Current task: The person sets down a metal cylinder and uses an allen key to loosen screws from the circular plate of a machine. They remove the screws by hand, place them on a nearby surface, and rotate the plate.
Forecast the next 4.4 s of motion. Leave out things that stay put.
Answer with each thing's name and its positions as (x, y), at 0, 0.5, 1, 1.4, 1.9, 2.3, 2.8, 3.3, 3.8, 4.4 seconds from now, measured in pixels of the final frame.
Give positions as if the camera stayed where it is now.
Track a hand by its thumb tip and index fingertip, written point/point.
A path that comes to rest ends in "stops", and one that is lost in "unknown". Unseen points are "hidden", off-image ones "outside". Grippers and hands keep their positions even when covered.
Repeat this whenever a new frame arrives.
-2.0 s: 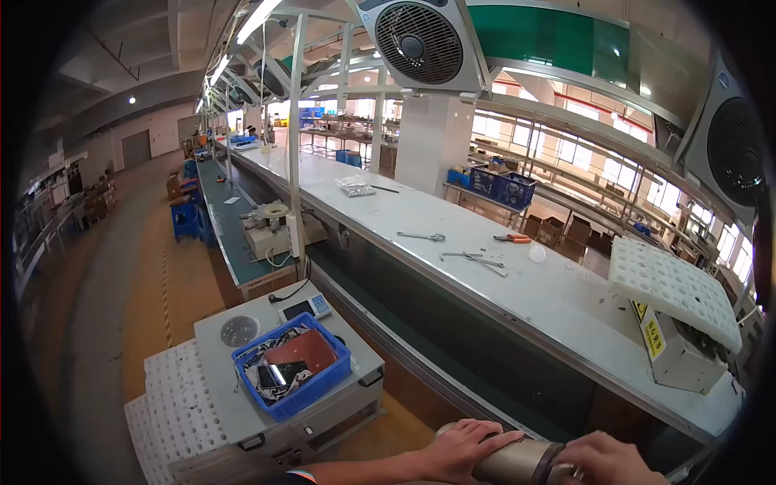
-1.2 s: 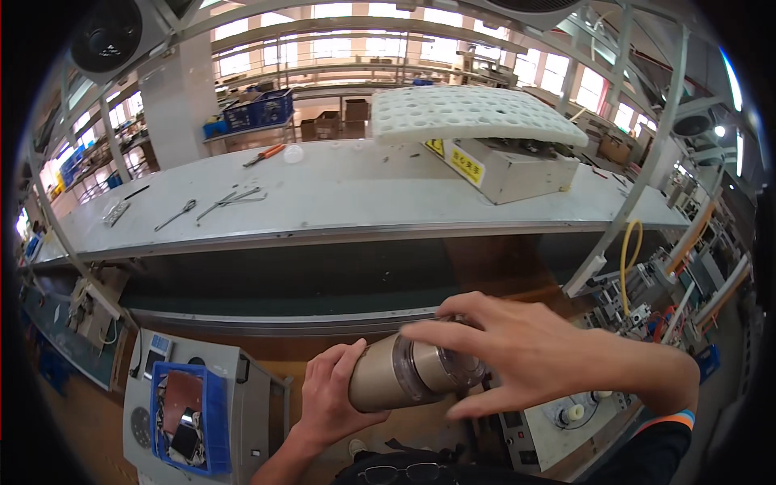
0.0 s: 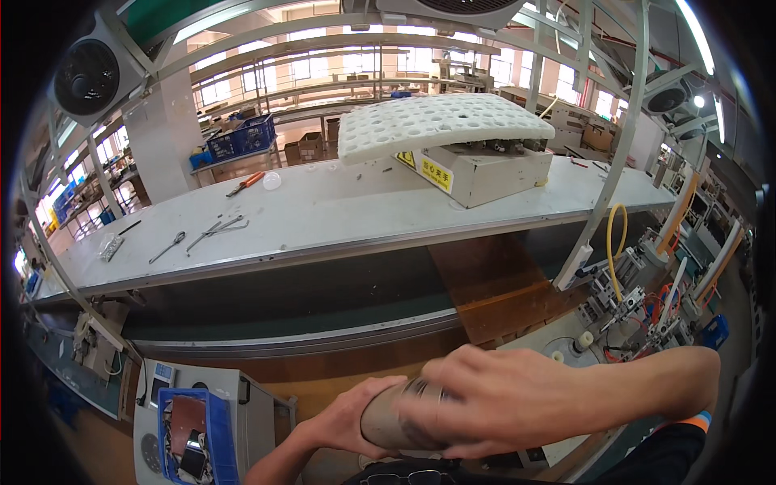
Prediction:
metal thermos bottle: (390, 420) (396, 430) (370, 417) (343, 407) (335, 411) (337, 429) (325, 442) (291, 457) (276, 463) (263, 480)
thermos lid: (439, 412) (558, 376) (569, 387) (565, 380) (559, 383) (559, 386) (557, 394) (541, 396) (534, 392) (530, 386)
left hand: (399, 451)/(404, 378) (391, 437)/(359, 378) (373, 415)/(341, 401) (337, 387)/(307, 407) (341, 390)/(309, 427) (347, 412)/(315, 457) (328, 425)/(301, 468) (298, 436)/outside (286, 436)/outside (283, 449)/outside
right hand: (458, 433)/(419, 398) (541, 395)/(515, 404) (542, 414)/(537, 408) (539, 403)/(534, 396) (541, 389)/(530, 391) (540, 395)/(533, 396) (536, 402)/(529, 408) (523, 404)/(511, 415) (518, 405)/(506, 418) (514, 401)/(505, 414)

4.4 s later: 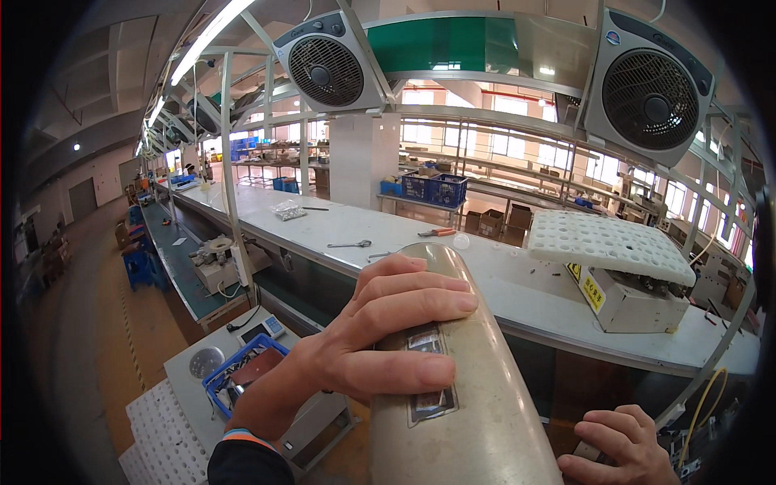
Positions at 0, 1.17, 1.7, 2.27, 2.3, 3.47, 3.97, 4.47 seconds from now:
metal thermos bottle: (458, 388) (453, 388) (437, 375) (410, 401) (408, 404) (514, 467) outside (610, 475)
thermos lid: (587, 456) hidden (578, 441) (510, 392) (493, 397) (551, 482) outside (656, 466)
left hand: (455, 392)/(460, 374) (438, 388)/(457, 369) (420, 372)/(419, 343) (380, 430)/(394, 347) (376, 432)/(392, 351) (493, 480)/(541, 439) outside/(605, 472) (594, 473)/(634, 458)

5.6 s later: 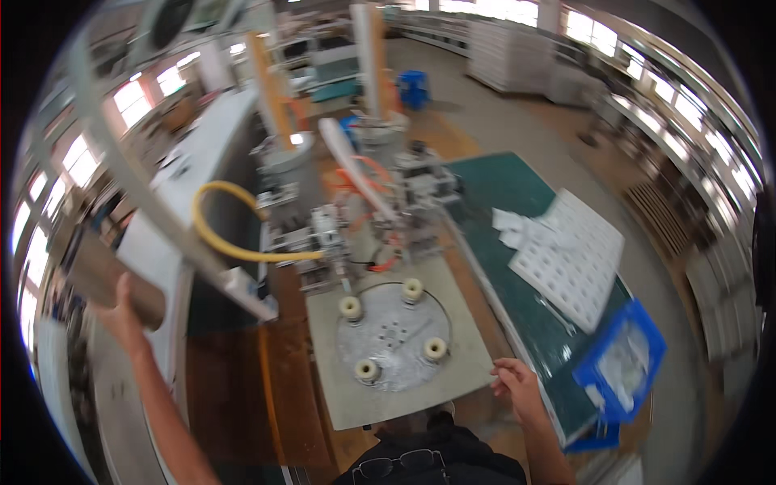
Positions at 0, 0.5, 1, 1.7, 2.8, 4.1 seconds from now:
metal thermos bottle: (119, 285) (120, 269) stops
thermos lid: (70, 247) (79, 233) (77, 238) hidden (81, 237) (81, 237)
left hand: (123, 276)/(99, 279) (129, 260)/(100, 272) (127, 266)/(99, 280) (321, 436)/(316, 426) (346, 470)/(347, 467) (351, 468)/(352, 462)
right hand: (504, 369)/(499, 361) (483, 413)/(483, 403) (483, 417)/(480, 408) (464, 426)/(460, 415) (485, 427)/(484, 427) (486, 428)/(483, 428)

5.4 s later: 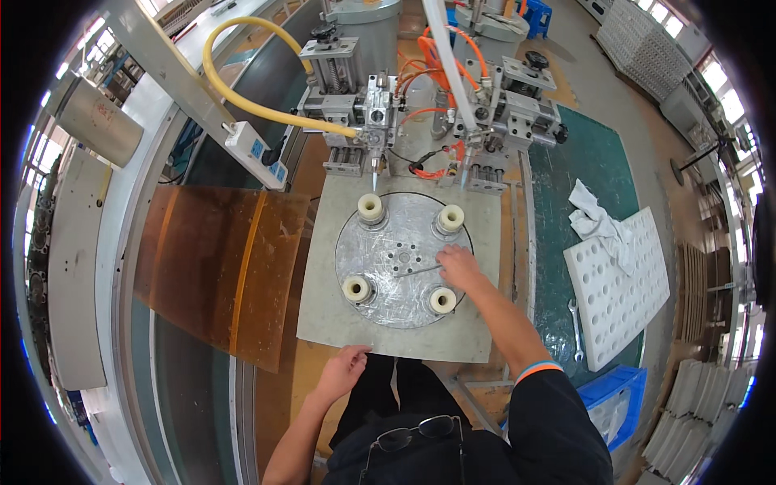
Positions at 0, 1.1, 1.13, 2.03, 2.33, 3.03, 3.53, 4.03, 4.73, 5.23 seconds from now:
allen key: (420, 270) (468, 322) (468, 322) (462, 325) (462, 325) (570, 360) (540, 342) (466, 312) (477, 337) (562, 315)
small screws: hidden hidden hidden hidden hidden hidden hidden (266, 292) (232, 280) (227, 276)
left hand: (363, 359)/(367, 349) (401, 275)/(404, 271) (401, 276)/(403, 271) (405, 273)/(405, 268) (403, 275)/(397, 273) (399, 267)/(387, 272) (402, 268)/(394, 274) (264, 289)/(269, 288) (237, 275)/(236, 270) (231, 271)/(226, 266)
right hand: (443, 271)/(441, 262) (472, 342)/(471, 342) (473, 342)/(472, 342) (469, 345)/(468, 343) (469, 346)/(469, 345) (546, 385)/(551, 371) (526, 369)/(529, 359) (464, 336)/(464, 331) (468, 350)/(463, 350) (558, 336)/(561, 334)

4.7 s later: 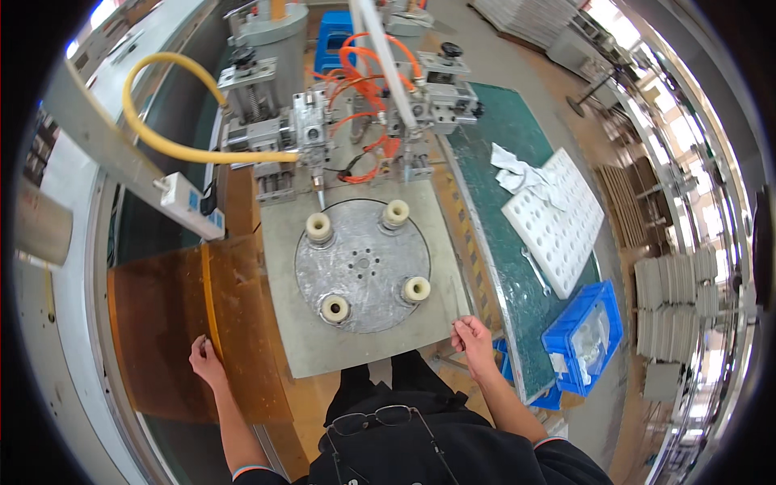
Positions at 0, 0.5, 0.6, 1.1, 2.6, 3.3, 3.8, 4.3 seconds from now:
allen key: (460, 308) (518, 263) (517, 260) (513, 248) (521, 270) stops
blue plastic bin: (584, 338) (584, 338) (584, 338) (584, 338) (570, 337) (590, 302) stops
left hand: (206, 341)/(202, 337) (197, 340)/(190, 336) (197, 341)/(188, 338) (229, 368)/(220, 361) (476, 355)/(476, 349) (415, 363)/(411, 360) (335, 315)/(335, 308) (361, 452)/(379, 443)
right hand: (457, 322)/(453, 324) (522, 282)/(524, 280) (523, 275)/(525, 273) (519, 265)/(521, 261) (579, 379)/(578, 377) (598, 329)/(598, 323) (534, 314)/(530, 315) (437, 418)/(423, 405)

